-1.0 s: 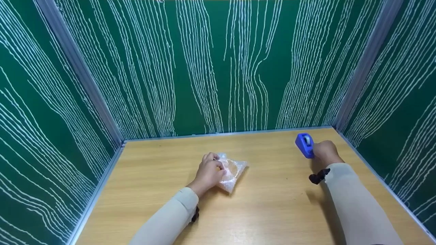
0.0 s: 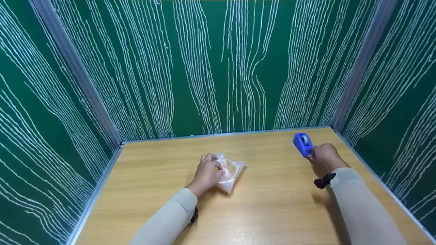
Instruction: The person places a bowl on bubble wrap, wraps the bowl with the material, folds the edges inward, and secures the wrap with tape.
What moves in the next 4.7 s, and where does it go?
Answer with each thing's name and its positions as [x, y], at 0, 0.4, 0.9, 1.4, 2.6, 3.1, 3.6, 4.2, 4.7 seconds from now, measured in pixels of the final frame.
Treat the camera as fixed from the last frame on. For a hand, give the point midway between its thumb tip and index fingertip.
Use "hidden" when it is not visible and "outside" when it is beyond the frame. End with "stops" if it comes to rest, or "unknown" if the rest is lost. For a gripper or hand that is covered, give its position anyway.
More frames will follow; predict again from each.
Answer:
piece of clear tape: hidden hidden hidden hidden hidden hidden [313, 156] [277, 157] [241, 161]

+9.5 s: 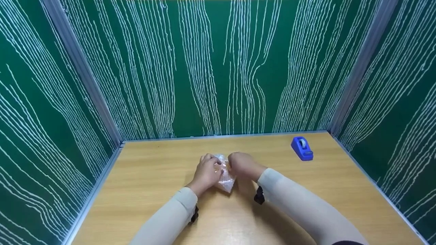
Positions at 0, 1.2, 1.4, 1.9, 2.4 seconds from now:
left hand: [231, 165] [214, 160] [211, 159] [211, 159] [214, 157]
right hand: [240, 168] [248, 161] [250, 159] [251, 157] [246, 154]

